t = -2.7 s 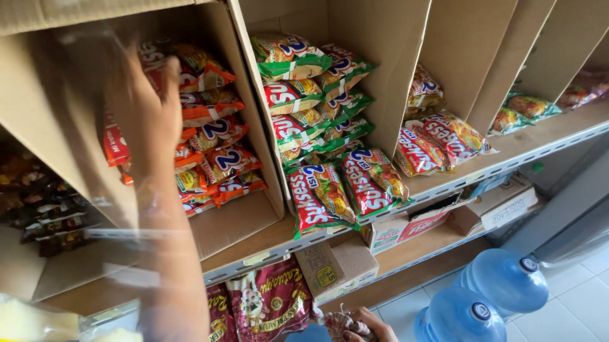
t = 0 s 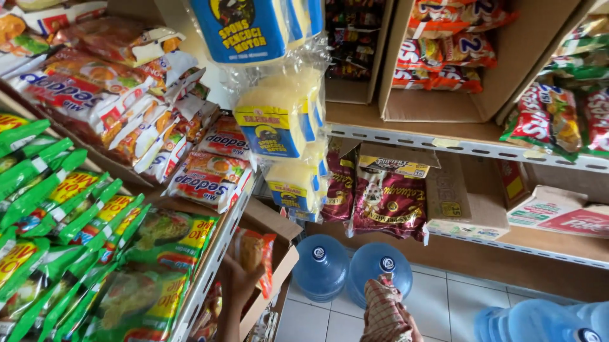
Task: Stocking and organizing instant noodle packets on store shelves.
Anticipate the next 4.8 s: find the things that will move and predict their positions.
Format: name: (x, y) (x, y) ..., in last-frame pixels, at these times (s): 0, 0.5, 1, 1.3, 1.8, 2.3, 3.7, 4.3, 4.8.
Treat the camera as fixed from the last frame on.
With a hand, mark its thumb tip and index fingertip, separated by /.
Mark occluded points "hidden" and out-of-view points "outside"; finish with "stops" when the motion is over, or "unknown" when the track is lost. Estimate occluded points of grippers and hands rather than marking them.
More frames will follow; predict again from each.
orange Sukses's noodle packet: (253, 258) (354, 261) (477, 263) (506, 258) (607, 283) outside outside outside outside
brown checkered cloth: hidden (401, 323) (536, 318) outside outside outside outside outside outside

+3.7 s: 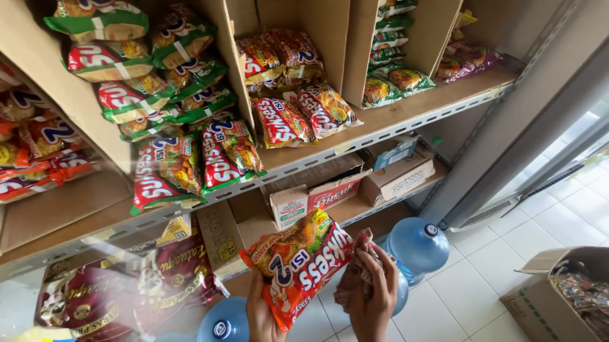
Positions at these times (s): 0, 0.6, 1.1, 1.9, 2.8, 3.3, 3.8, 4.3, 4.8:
orange Sukses's noodle packet: (299, 264) (316, 264) (309, 273) (310, 282) (314, 288) (305, 281) (276, 266) (313, 296) (314, 294)
brown checkered cloth: (358, 271) (323, 292) (345, 273) (373, 296) (345, 262) (339, 265) (340, 309) (355, 281) (351, 272)
left hand: (252, 269)/(270, 252) (261, 270)/(285, 237) (276, 281)/(304, 254) (255, 253)/(283, 236) (295, 269)/(323, 276) (285, 262)/(306, 253) (243, 314)/(269, 296) (298, 282)/(311, 265) (307, 278)/(316, 261)
right hand: (346, 280)/(351, 260) (331, 300)/(337, 285) (343, 280)/(346, 261) (362, 280)/(366, 271) (335, 285)/(342, 254) (338, 278)/(332, 258) (343, 312)/(330, 293) (345, 305)/(340, 291) (350, 290)/(348, 267)

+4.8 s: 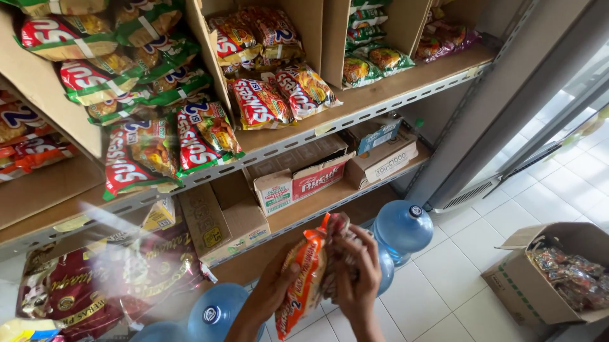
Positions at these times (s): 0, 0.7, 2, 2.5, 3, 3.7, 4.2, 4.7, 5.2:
orange Sukses's noodle packet: (304, 276) (291, 248) (295, 264) (286, 269) (279, 255) (299, 254) (278, 269) (281, 274) (295, 252)
brown checkered cloth: (339, 252) (318, 287) (359, 266) (323, 253) (332, 258) (308, 264) (320, 254) (350, 282) (292, 285)
left hand: (296, 260)/(305, 244) (260, 238)/(278, 227) (247, 250)/(267, 235) (255, 248)/(277, 227) (230, 248)/(246, 222) (266, 254)/(287, 232) (236, 256)/(269, 231) (226, 245)/(256, 229) (269, 253)/(300, 252)
right hand: (338, 269)/(336, 247) (288, 310)/(307, 286) (351, 243)/(348, 235) (316, 246)/(313, 226) (322, 269)/(320, 256) (311, 271)/(310, 256) (321, 253)/(321, 234) (329, 262)/(331, 252) (287, 302)/(283, 294)

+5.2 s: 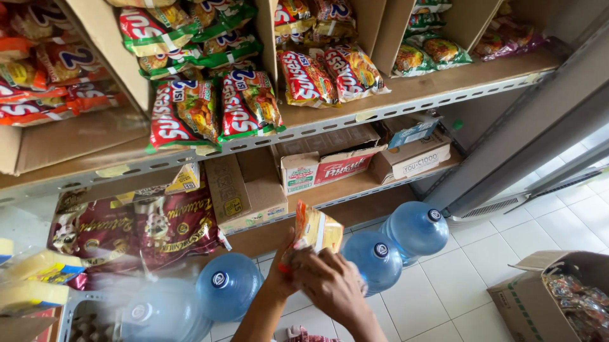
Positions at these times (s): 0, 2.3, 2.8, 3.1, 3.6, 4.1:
orange Sukses's noodle packet: (314, 236) outside outside outside outside outside
brown checkered cloth: (309, 268) hidden (199, 239) (8, 58) (106, 37) hidden
left hand: (288, 232)/(319, 237) outside outside outside outside outside

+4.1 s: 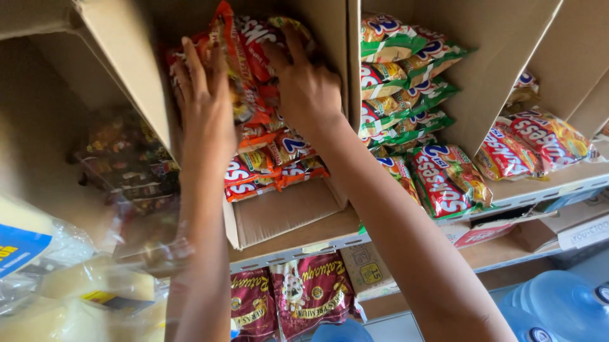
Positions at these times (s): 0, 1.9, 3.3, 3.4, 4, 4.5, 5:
orange Sukses's noodle packet: (269, 43) (273, 90) stops
orange Sukses's noodle packet: (217, 76) (202, 110) stops
left hand: (219, 118)/(211, 43) outside outside outside outside outside outside

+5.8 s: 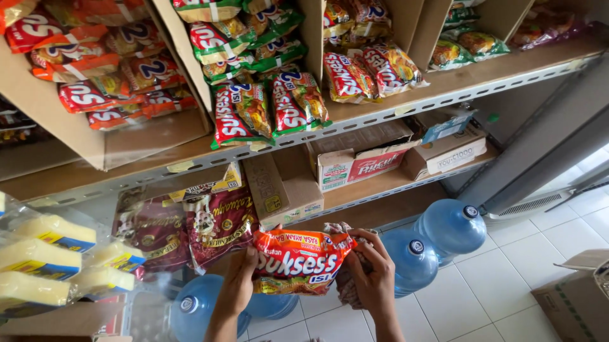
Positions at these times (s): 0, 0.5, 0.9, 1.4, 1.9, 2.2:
orange Sukses's noodle packet: (299, 262) (313, 262) (314, 258) (323, 255) (309, 256) (323, 242)
brown checkered cloth: (348, 276) (366, 269) (367, 272) (376, 268) (376, 276) (386, 272)
left hand: (249, 250)/(265, 258) (255, 248)/(276, 224) (251, 243)/(268, 220) (270, 236)/(269, 221) (251, 227)/(252, 220) (277, 238)/(292, 220)
right hand: (349, 255)/(349, 247) (371, 260)/(370, 251) (376, 253)/(374, 244) (388, 249)/(383, 244) (375, 252)/(370, 249) (384, 234)/(376, 237)

